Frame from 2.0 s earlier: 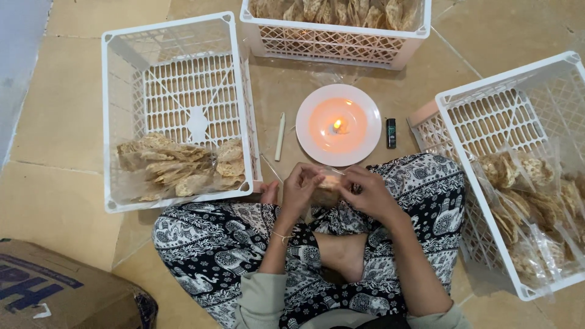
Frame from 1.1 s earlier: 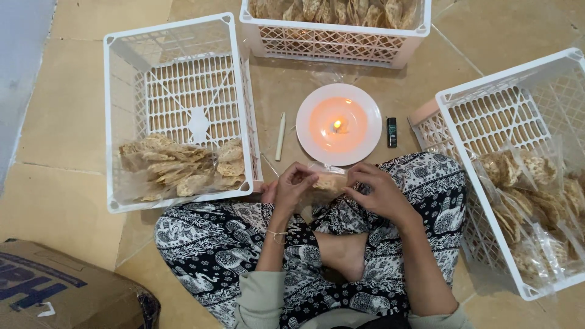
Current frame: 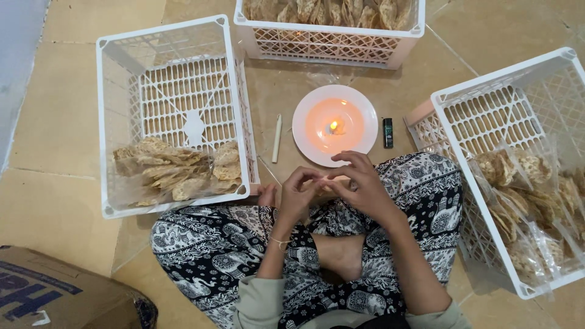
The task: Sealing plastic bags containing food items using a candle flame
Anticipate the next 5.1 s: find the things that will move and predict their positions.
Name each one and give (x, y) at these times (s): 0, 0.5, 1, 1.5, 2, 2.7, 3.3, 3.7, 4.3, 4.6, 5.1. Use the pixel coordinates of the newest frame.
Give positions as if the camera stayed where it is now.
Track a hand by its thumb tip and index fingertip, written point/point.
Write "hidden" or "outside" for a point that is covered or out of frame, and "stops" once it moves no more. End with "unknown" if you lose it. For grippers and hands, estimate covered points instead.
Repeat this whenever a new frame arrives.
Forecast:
clear plastic bag of round chips: (324, 189) (324, 185) (320, 183) (315, 186) (315, 181) (320, 182) (316, 182) (320, 184) (319, 183) (315, 182) (313, 182)
left hand: (331, 183)/(324, 176) (320, 180)/(315, 176) (310, 177)/(302, 164) (314, 178)/(306, 175) (311, 174)/(307, 169) (308, 173)/(305, 170) (301, 171)/(297, 169) (307, 174)/(307, 165) (301, 172)/(298, 171) (299, 172)/(296, 170) (294, 170)/(291, 170)
right hand: (328, 185)/(328, 178) (340, 166)/(340, 169) (334, 176)/(329, 174) (319, 188)/(320, 173) (328, 177)/(341, 149) (338, 178)/(339, 173) (332, 175)/(329, 172) (346, 164)/(333, 166) (341, 170)/(334, 172) (337, 175)/(330, 159) (334, 172)/(331, 171)

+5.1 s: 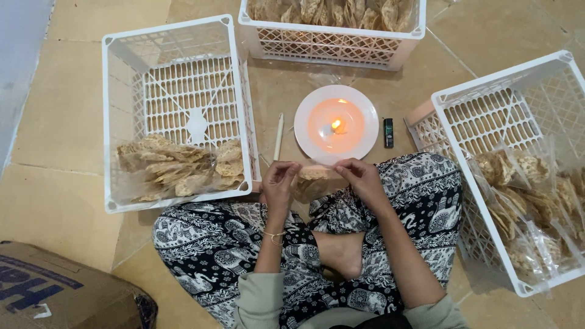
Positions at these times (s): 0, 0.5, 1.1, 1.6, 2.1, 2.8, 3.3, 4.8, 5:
right hand: (336, 168)/(334, 167) (323, 180)/(322, 163) (333, 162)/(325, 164) (341, 159)/(341, 145) (336, 165)/(337, 156) (339, 163)/(338, 156) (333, 167)/(334, 163) (328, 174)/(324, 168) (326, 171)/(324, 169)

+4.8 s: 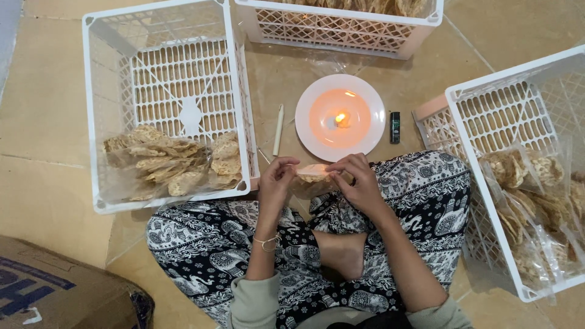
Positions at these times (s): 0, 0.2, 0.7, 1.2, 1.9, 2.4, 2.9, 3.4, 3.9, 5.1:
left hand: (295, 168)/(299, 159) (293, 173)/(297, 163) (307, 178)/(310, 170) (310, 176)/(308, 175) (313, 177)/(311, 176) (316, 176)/(314, 175) (315, 178)/(314, 174) (313, 172)/(313, 170) (311, 155)/(303, 143) (306, 152)/(303, 150)
right hand: (331, 175)/(327, 170) (329, 173)/(327, 170) (330, 171)/(326, 168) (335, 168)/(331, 160) (329, 175)/(325, 170) (325, 175)/(323, 162) (331, 169)/(330, 152) (326, 172)/(321, 164) (332, 154)/(329, 155) (340, 153)/(336, 154)

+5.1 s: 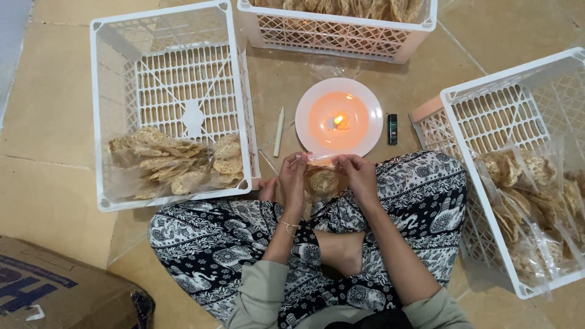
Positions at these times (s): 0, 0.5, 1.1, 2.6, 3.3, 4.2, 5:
clear plastic bag of round chips: (322, 179) (322, 179) (322, 178) (322, 171) (320, 172) (320, 167) (317, 164)
left hand: (306, 154)/(303, 153) (302, 158)/(303, 156) (305, 157)/(306, 156) (304, 144)/(303, 146) (301, 143)/(299, 144) (302, 135)/(301, 140) (299, 131)/(303, 134)
right hand: (339, 155)/(336, 157) (343, 157)/(340, 156) (343, 155)/(339, 155) (340, 143)/(333, 144) (337, 144)/(332, 146) (336, 136)/(330, 138) (337, 139)/(333, 138)

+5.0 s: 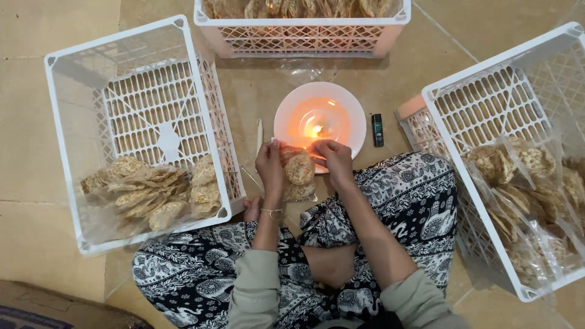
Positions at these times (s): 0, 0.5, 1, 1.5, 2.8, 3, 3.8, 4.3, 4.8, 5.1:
clear plastic bag of round chips: (299, 173) (302, 173) (299, 170) (298, 167) (300, 165) (301, 165) (303, 164) (306, 164) stops
left hand: (276, 141)/(281, 143) (280, 143)/(283, 146) (279, 140)/(279, 142) (279, 135)/(279, 138) (283, 133)/(283, 134) (284, 133)/(283, 134) (287, 133)/(286, 134) (288, 133)/(289, 134) (291, 131)/(292, 134) (294, 132)/(294, 133)
right hand: (318, 144)/(314, 142) (319, 142)/(315, 142) (313, 137)/(311, 137) (313, 134)/(310, 137) (315, 135)/(312, 137) (316, 135)/(314, 137) (320, 135)/(317, 137) (323, 134)/(320, 137) stops

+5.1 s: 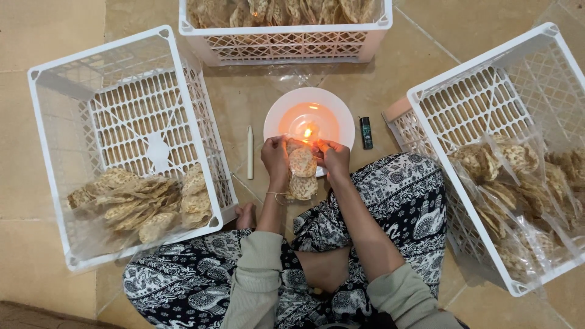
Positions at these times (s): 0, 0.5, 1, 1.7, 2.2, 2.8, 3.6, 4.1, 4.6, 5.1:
clear plastic bag of round chips: (303, 169) (299, 168) (294, 177) (295, 194) (296, 195) (298, 195) (299, 194) (301, 192) (302, 189) (304, 184)
left hand: (286, 137)/(286, 138) (282, 137)/(282, 138) (273, 147)/(274, 146) (274, 175)/(275, 175) (272, 177)/(276, 179) (274, 177)/(279, 178) (277, 177)/(281, 178) (279, 177)/(285, 177) (282, 173)/(286, 173) (283, 153)/(283, 153)
right hand: (319, 139)/(315, 142) (315, 138)/(312, 141) (308, 146)/(305, 146) (307, 182)/(310, 163) (312, 179)/(319, 161) (311, 179)/(311, 168) (307, 181)/(308, 167) (309, 179)/(309, 166) (309, 170)/(310, 167) (316, 160)/(314, 158)

